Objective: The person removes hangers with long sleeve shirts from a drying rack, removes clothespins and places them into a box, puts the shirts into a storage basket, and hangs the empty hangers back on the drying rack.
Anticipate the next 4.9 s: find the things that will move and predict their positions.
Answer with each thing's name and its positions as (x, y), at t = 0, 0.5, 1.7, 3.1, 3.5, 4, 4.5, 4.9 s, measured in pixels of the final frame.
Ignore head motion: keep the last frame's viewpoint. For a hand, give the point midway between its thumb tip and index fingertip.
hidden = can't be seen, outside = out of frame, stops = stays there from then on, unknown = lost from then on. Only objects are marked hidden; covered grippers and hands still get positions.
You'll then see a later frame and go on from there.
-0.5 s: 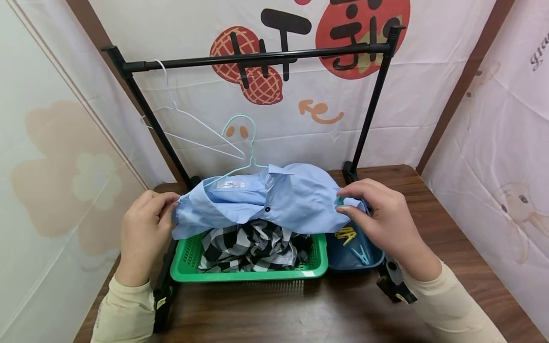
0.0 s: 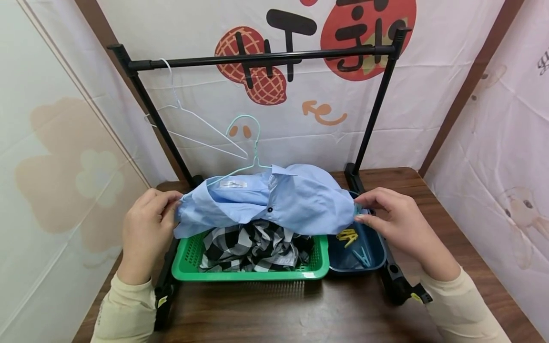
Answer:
light blue shirt: (271, 203) (271, 203) (276, 206) (278, 209) (279, 209) (281, 208) (283, 208) (286, 206)
mint green wire hanger: (256, 162) (256, 162) (273, 179) (282, 183) (282, 185) (279, 189) (279, 189) (282, 184)
teal clothespin: (359, 209) hidden (344, 257) stops
left hand: (168, 199) (168, 198) (177, 201) (187, 207) (189, 207) (198, 208) (207, 206) (220, 197)
right hand: (345, 212) (344, 220) (328, 208) (329, 211) (330, 209) (331, 208) (333, 207) (335, 206)

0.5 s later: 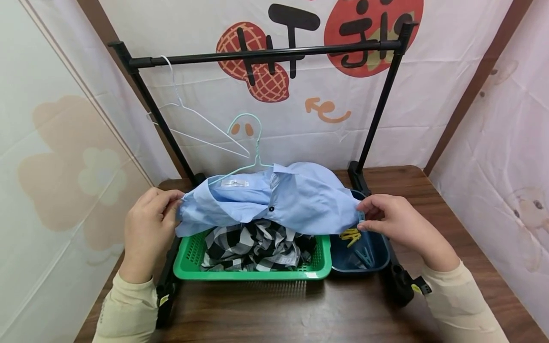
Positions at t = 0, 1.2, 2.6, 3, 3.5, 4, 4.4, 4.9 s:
light blue shirt: (273, 202) (278, 206) (280, 208) (281, 208) (283, 208) (285, 208) (287, 206) (291, 206)
mint green wire hanger: (258, 161) (275, 178) (283, 183) (284, 184) (281, 188) (281, 188) (284, 183) (284, 180)
left hand: (169, 198) (178, 200) (188, 207) (190, 207) (199, 207) (207, 205) (221, 197) (239, 189)
right hand: (347, 220) (331, 208) (332, 211) (333, 209) (334, 208) (336, 207) stops

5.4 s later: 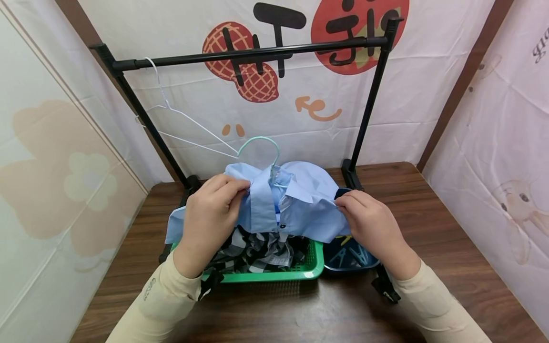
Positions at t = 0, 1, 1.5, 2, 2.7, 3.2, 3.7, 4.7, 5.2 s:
mint green wire hanger: (271, 179) (265, 179) (265, 178) (267, 178) (261, 176) (244, 171) (233, 168) (222, 166) (218, 165)
left hand: (237, 187) (236, 188) (235, 188) (236, 186) (231, 185) (214, 179) (206, 179) (197, 178) (195, 179)
right hand: (325, 206) (322, 204) (291, 190) (278, 197) (276, 195) (285, 192) (295, 189) (313, 187) (321, 189)

